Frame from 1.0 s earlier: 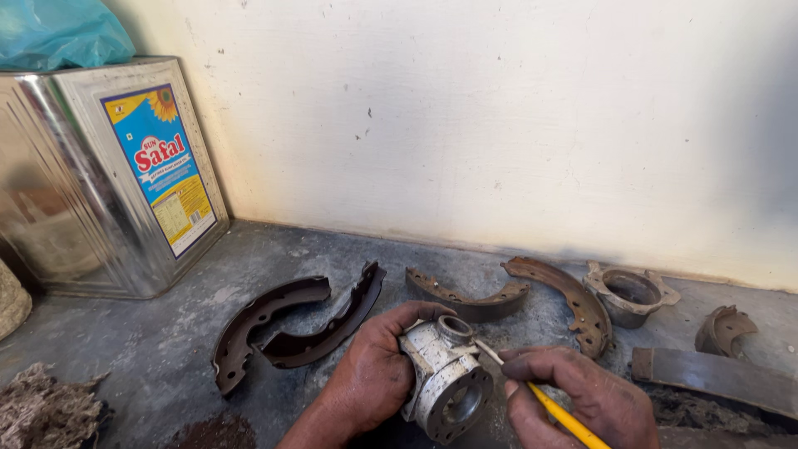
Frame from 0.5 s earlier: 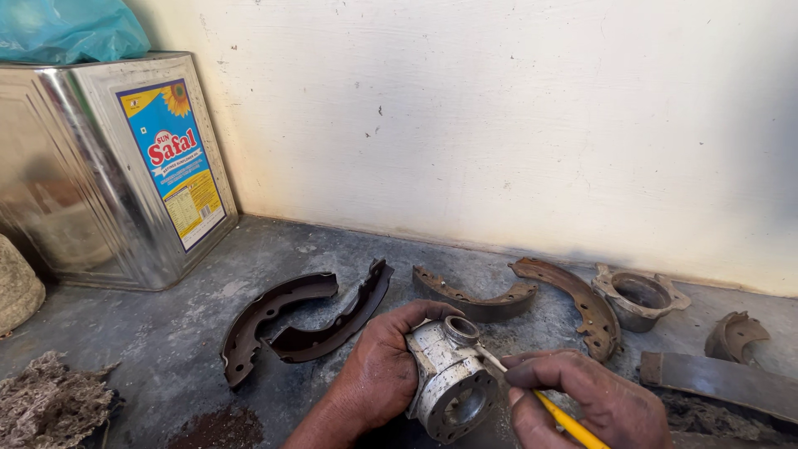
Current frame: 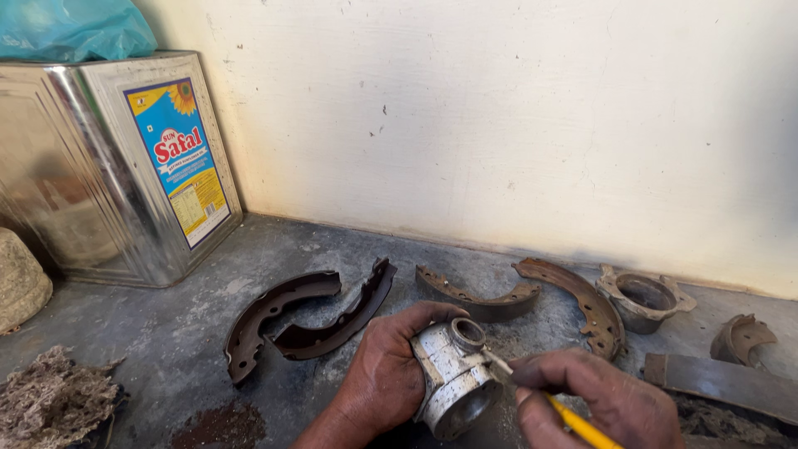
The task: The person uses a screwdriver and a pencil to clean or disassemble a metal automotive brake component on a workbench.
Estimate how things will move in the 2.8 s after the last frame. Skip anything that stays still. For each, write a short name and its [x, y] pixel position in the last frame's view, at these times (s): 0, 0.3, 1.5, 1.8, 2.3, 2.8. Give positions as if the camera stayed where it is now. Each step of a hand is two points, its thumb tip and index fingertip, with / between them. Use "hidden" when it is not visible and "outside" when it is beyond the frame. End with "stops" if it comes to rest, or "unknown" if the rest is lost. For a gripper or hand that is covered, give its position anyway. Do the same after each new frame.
yellow-handled screwdriver: [556, 405] [558, 402] [534, 410] [523, 411] [504, 412] [496, 418]
right hand: [527, 391]/[528, 376] [526, 395]/[527, 382] [510, 397]/[509, 395] [502, 404]/[501, 399] [497, 394]/[499, 399] [482, 414]/[487, 413]

